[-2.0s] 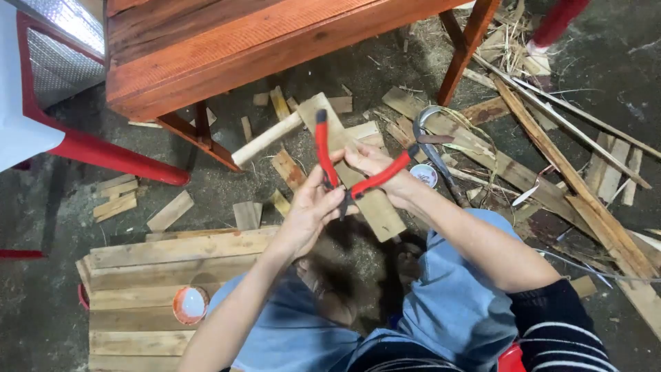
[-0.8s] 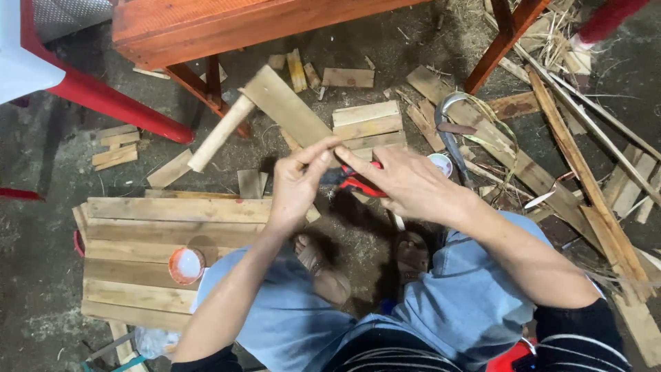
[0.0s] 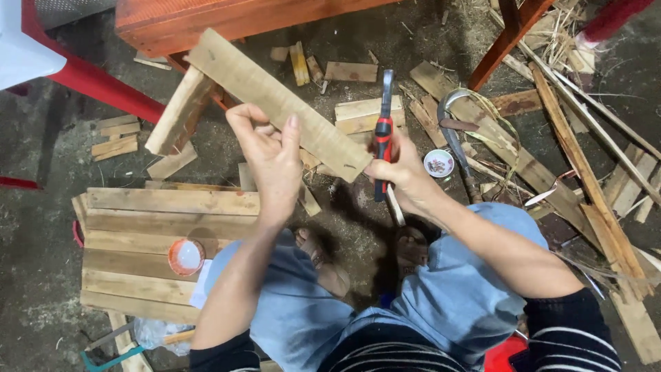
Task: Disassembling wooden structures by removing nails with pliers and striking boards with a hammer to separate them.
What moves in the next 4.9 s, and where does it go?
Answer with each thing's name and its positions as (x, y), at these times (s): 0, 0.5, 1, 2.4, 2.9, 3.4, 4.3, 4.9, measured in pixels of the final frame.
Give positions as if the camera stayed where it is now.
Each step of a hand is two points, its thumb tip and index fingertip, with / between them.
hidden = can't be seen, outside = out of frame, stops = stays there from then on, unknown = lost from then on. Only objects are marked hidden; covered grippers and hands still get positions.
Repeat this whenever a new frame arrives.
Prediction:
red-handled pliers: (383, 132) (380, 133) (395, 161) (360, 227) (361, 230) (351, 220) (371, 212) (361, 238)
wooden slat with a block nailed on: (279, 105) (278, 132) (248, 150) (233, 152) (245, 149) (220, 155) (208, 223) (227, 172)
left hand: (290, 116)/(260, 116) (287, 125)/(271, 99) (251, 134)/(246, 119) (263, 150)/(270, 137) (275, 151)/(288, 138) (253, 149)/(258, 134) (215, 208)/(211, 190) (221, 162)/(230, 144)
right hand: (364, 164)/(372, 139) (365, 160)/(368, 143) (383, 190)/(360, 182) (367, 240)/(353, 250) (364, 243)/(357, 257) (350, 231)/(358, 253) (369, 222)/(341, 225) (369, 249)/(340, 270)

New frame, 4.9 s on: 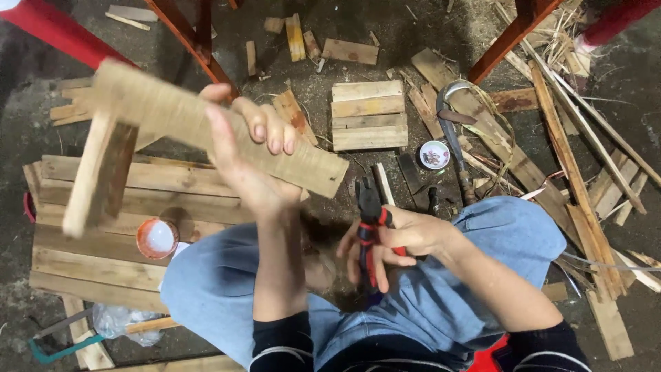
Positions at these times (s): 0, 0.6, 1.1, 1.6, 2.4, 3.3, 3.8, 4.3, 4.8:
red-handled pliers: (370, 221) (359, 241) (361, 228) (363, 228) (364, 218) (354, 209) stops
wooden slat with a block nailed on: (219, 129) (292, 101) (303, 105) (304, 109) (227, 124) (235, 201) (241, 201) (239, 203) (243, 195)
left hand: (213, 115)/(225, 94) (307, 87)/(317, 83) (321, 84)/(329, 90) (319, 85)/(331, 91) (229, 111)/(244, 87) (248, 191)/(250, 158) (221, 210)/(251, 171) (222, 222)/(264, 182) (222, 206)/(245, 173)
right hand: (383, 234)/(342, 257) (378, 247)/(337, 276) (360, 239)/(378, 271) (362, 239)/(365, 262) (375, 222)/(337, 238) (364, 213)/(326, 228) (359, 206)/(325, 232) (359, 206)/(329, 238) (356, 211)/(337, 234)

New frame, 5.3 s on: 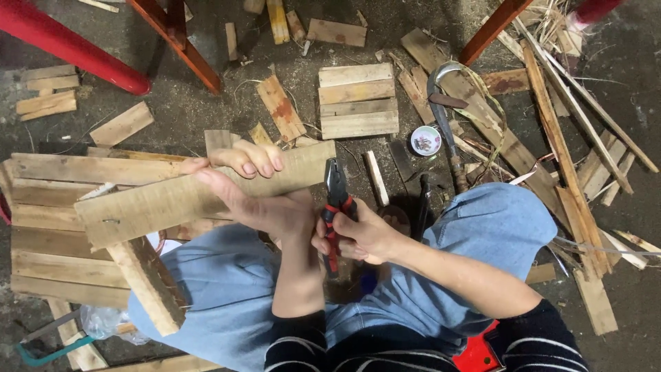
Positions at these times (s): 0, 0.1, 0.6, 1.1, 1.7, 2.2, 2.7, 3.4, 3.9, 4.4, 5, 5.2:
red-handled pliers: (336, 207) (336, 204) (402, 149) (458, 175) (497, 194) stops
wooden slat with a block nailed on: (209, 193) (209, 189) (209, 172) (265, 171) (249, 185) (255, 171) (340, 154) (335, 164) stops
left hand: (212, 176)/(216, 159) (206, 168)/(208, 154) (197, 149)/(198, 134) (245, 150)/(254, 136) (241, 166)/(248, 146) (239, 156)/(249, 136) (346, 148)/(340, 144) (339, 165)/(335, 166) (339, 165)/(334, 167) (339, 171)/(335, 181) (311, 201)/(290, 183) (306, 199)/(291, 180)
right hand: (335, 215)/(320, 237) (335, 214)/(320, 235) (416, 120)/(392, 129) (497, 186)/(501, 192) (350, 198)/(345, 181) (349, 184)/(349, 184) (385, 153)/(388, 147) (374, 160)/(379, 154) stops

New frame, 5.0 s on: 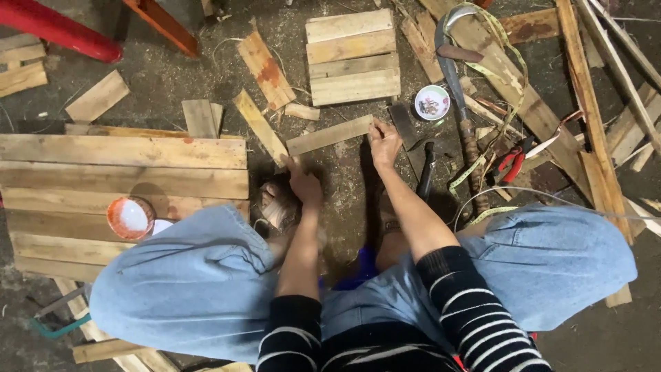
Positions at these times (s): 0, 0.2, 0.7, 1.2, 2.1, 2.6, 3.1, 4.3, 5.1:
black-handled hammer: (426, 178) (426, 178) (426, 178) (426, 178) (426, 178) (426, 178) (426, 178) (413, 149) (413, 139)
left hand: (307, 176)/(283, 157) (302, 174)/(284, 154) (319, 145)/(298, 130) (369, 129)/(362, 114) (370, 125)/(365, 114) (370, 124)/(365, 113) (362, 127)/(364, 113) (354, 132)/(361, 114) (348, 128)/(351, 120)
right hand: (371, 127)/(374, 120) (371, 127)/(375, 120) (371, 129)/(375, 121) (425, 147)/(442, 143) (374, 174)/(381, 174) (373, 171)/(378, 173) (375, 159)/(389, 161) (394, 142)/(392, 126) (391, 140)/(390, 125)

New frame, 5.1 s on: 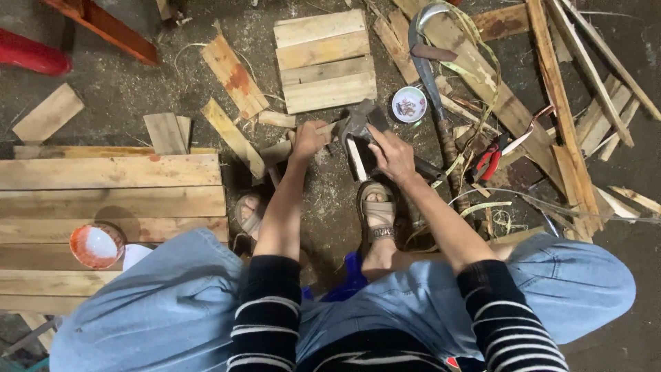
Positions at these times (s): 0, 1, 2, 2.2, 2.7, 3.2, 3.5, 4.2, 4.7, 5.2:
wooden slat with a block nailed on: (302, 144) (306, 142) (303, 144) (302, 143) (302, 144) (307, 141) (309, 141) (313, 134) (314, 124) (315, 128)
short pale wooden block: (356, 159) (356, 159) (356, 159) (356, 159) (356, 159) (356, 159) (356, 159) (362, 147) (366, 139) (360, 149)
black-handled hammer: (393, 147) (414, 146) (392, 150) (386, 153) (385, 149) (403, 141) (464, 134) (458, 143) stops
left hand: (326, 134)/(328, 125) (334, 136)/(347, 127) (324, 138)/(327, 131) (326, 134)/(327, 127) (324, 135)/(324, 126) (325, 134)/(321, 124) (259, 165)/(249, 159) (288, 181)/(271, 165) (286, 171)/(272, 156) (293, 172)/(274, 158)
right hand: (371, 146)/(369, 130) (405, 126)/(411, 111) (371, 138)/(373, 122) (365, 147)/(363, 132) (366, 144)/(365, 128) (389, 126)/(394, 118) (469, 118)/(482, 111) (362, 159)/(368, 148) (364, 152)/(367, 137) (359, 156)/(364, 156)

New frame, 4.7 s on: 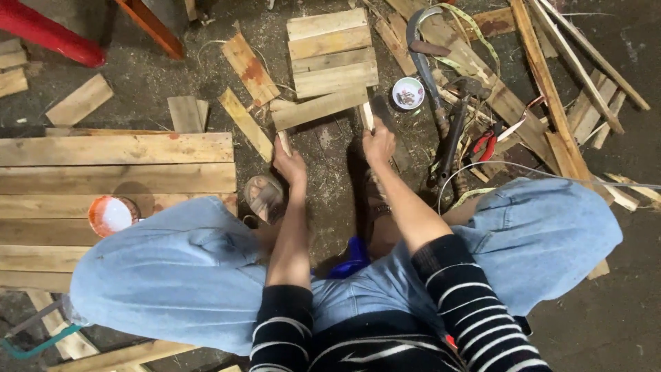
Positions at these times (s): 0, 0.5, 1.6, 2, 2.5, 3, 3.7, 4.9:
short pale wooden block: (368, 120) (363, 133) (362, 130) (364, 141) (364, 139) (364, 139) hidden hidden
thin brown wooden slat: (390, 129) (390, 129) (317, 138) (320, 133) (322, 134) (322, 133) (323, 133) (325, 127)
left hand: (294, 152)/(281, 137) (299, 161)/(282, 147) (292, 141)/(281, 133) (290, 145)/(275, 138) (290, 148)/(281, 144) (290, 148)/(281, 142) (292, 154)/(281, 141) (290, 129)/(283, 125)
right hand: (366, 133)/(369, 120) (362, 140)/(366, 142) (347, 143)/(342, 136) (372, 137)/(380, 125) (360, 134)/(366, 124) (355, 138)/(365, 124) (356, 137)/(365, 124) (361, 128)/(367, 121)

